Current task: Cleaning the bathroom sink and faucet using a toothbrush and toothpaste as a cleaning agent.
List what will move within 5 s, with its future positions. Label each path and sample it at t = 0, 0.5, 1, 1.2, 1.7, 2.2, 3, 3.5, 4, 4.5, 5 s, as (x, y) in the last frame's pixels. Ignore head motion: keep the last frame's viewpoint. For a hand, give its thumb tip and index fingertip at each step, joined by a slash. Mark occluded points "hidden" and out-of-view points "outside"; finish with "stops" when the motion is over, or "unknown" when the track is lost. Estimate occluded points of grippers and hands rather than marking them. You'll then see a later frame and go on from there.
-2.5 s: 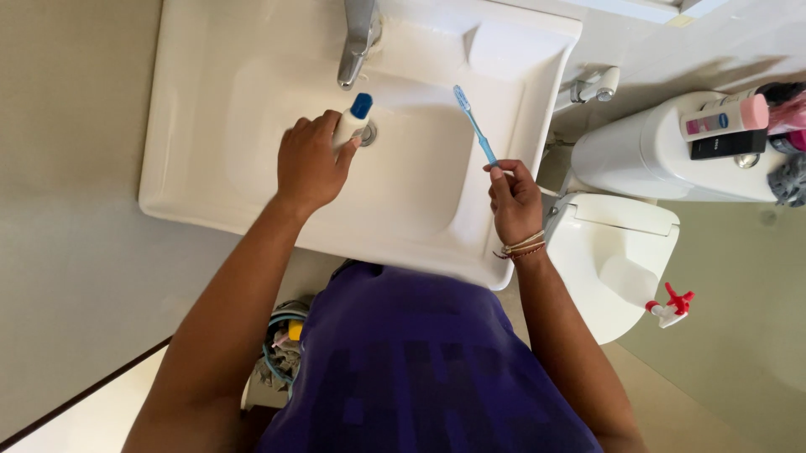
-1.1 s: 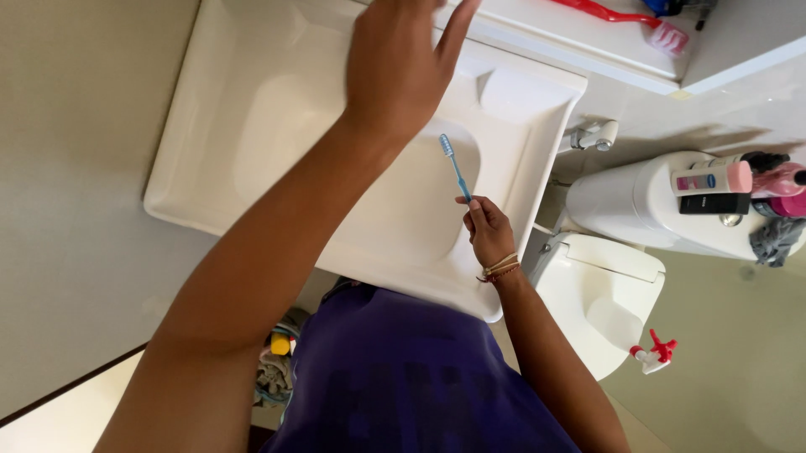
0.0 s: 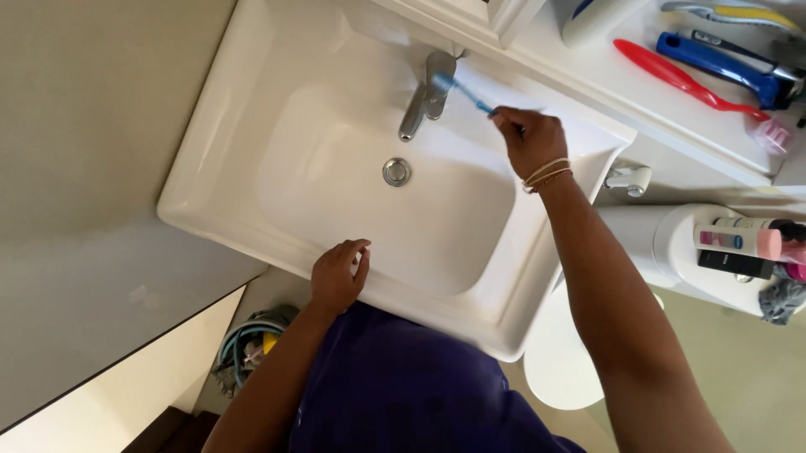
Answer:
light blue toothbrush: (469, 96) (448, 113) (467, 77) (470, 83) (465, 63) (453, 92) (470, 94) (459, 121) (476, 84) (454, 79) (476, 69)
left hand: (367, 254)/(367, 245) (377, 258)/(371, 245) (377, 248)/(368, 235) (378, 252)/(369, 240) (388, 261)/(380, 246) (385, 260)/(377, 245) (366, 250)/(360, 256) (365, 260)/(358, 265) (370, 259)/(361, 261) stops
right hand: (489, 126)/(487, 123) (486, 124)/(483, 120) (488, 102)/(485, 97) (495, 104)/(490, 100) (486, 91)/(483, 94) (489, 99)/(489, 103) (493, 126)/(488, 123) (492, 136)/(489, 130) (494, 116)/(493, 111) (488, 91)/(491, 90) (481, 102)/(480, 101)

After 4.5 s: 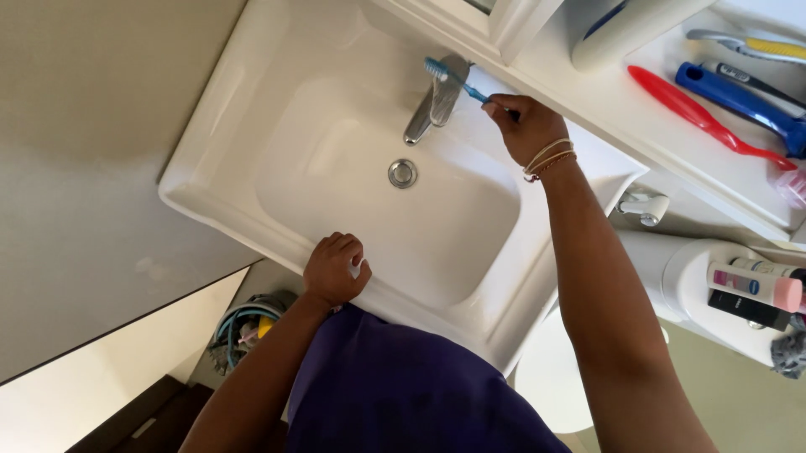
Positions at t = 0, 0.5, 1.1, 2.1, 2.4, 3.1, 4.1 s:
light blue toothbrush: (463, 86) (487, 78) (457, 114) (457, 111) (447, 120) (458, 108) (445, 126)
right hand: (497, 101)/(502, 100) (488, 111)/(488, 110) (442, 142)/(438, 159) (439, 137)/(436, 151) (431, 144)/(428, 158) (441, 131)/(441, 146) (418, 149)/(415, 163)

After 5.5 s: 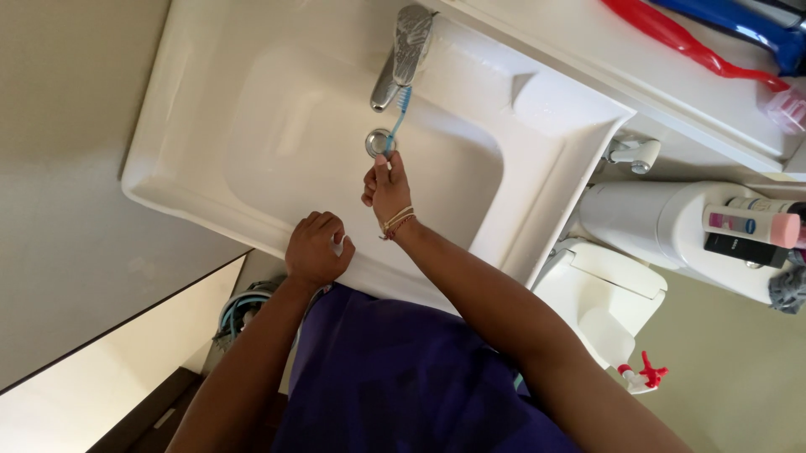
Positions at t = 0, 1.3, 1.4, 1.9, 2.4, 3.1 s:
light blue toothbrush: (398, 122) (424, 114) (421, 110) (423, 106) (416, 98) (413, 82)
right hand: (375, 155)/(371, 165) (447, 118)/(451, 114) (448, 108)/(455, 104) (454, 99)/(459, 94) (445, 105)/(458, 120) (444, 92)/(463, 119)

